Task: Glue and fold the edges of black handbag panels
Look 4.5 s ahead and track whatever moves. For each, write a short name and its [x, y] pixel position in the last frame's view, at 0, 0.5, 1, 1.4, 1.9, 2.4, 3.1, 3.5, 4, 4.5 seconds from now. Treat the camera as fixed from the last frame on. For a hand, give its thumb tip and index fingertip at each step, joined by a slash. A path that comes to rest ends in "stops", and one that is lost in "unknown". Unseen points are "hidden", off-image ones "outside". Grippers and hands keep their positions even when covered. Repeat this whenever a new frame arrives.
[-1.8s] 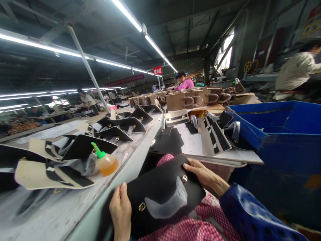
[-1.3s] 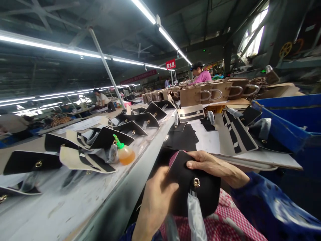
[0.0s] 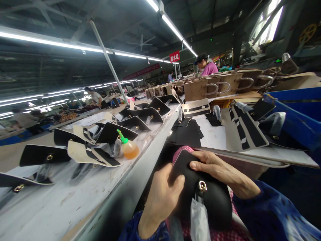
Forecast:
black handbag panel with gold clasps and wrapped handle: [200, 191] [200, 193] [199, 193] [183, 171] [175, 155] [182, 155] [176, 162] [176, 168] [173, 167] [174, 173]
left hand: [183, 175]/[184, 178] [181, 178]/[186, 179] [180, 179]/[184, 182] [162, 167]/[165, 178] [167, 170]/[172, 172] [169, 177]/[181, 177] [161, 173]/[164, 168] [157, 169]/[158, 168] [162, 168]/[160, 161] [156, 158]/[159, 158]
right hand: [189, 166]/[189, 169] [188, 166]/[190, 170] [188, 167]/[188, 172] [204, 144]/[200, 143] [179, 167]/[174, 171] [186, 171]/[197, 184] [188, 161]/[192, 168] [195, 143]/[191, 142] [186, 154]/[182, 157] [184, 159]/[179, 159]

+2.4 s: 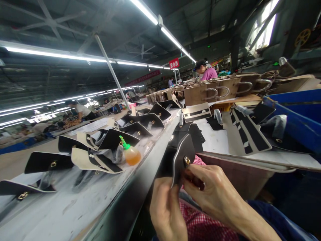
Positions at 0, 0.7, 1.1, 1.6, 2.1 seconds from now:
black handbag panel with gold clasps and wrapped handle: [183, 161] [177, 168] [177, 174] [174, 173] [176, 179]
left hand: [171, 184]/[182, 183] [163, 179]/[166, 175] [159, 175]/[160, 174] [164, 174]/[162, 167] [158, 164]/[160, 163]
right hand: [187, 177]/[198, 190] [189, 167]/[194, 174] [195, 149]/[192, 147] [187, 160]/[184, 162] [185, 165]/[180, 165]

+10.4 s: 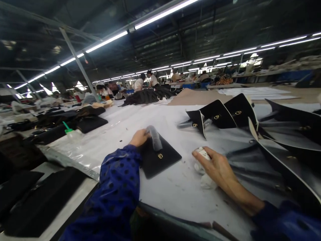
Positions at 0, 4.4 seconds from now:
white wiping cloth: [203, 158] [194, 177]
clear squeeze bottle with green nozzle: [73, 135] [110, 163]
left hand: [150, 130]/[148, 132] [115, 160]/[108, 158]
right hand: [193, 152]/[196, 159] [187, 166]/[188, 165]

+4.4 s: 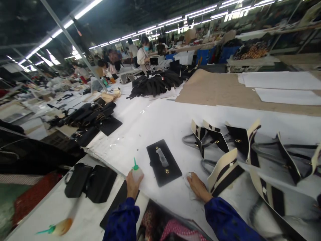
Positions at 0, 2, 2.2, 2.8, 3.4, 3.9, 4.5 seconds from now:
white wiping cloth: [190, 185] [190, 186] [190, 186] [192, 186] [173, 165] [172, 166] [170, 160]
clear squeeze bottle with green nozzle: [137, 175] [179, 189] [179, 188] [153, 178] [129, 168] stops
left hand: [139, 172]/[134, 168] [176, 186]/[179, 186] [176, 185]/[179, 185] unknown
right hand: [186, 178]/[187, 175] [186, 177]/[189, 176] [186, 177]/[189, 176] [187, 176]/[189, 176] [175, 168]/[175, 166] [174, 169]/[174, 167] [172, 168]/[173, 166]

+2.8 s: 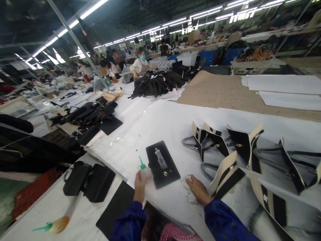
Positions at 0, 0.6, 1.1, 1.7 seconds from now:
white wiping cloth: [190, 190] [172, 167] [171, 169] [168, 163]
clear squeeze bottle with green nozzle: [150, 180] [126, 169] stops
right hand: [185, 180]/[187, 179] [173, 171]/[173, 168] [172, 172]/[172, 170] [170, 171]/[171, 169]

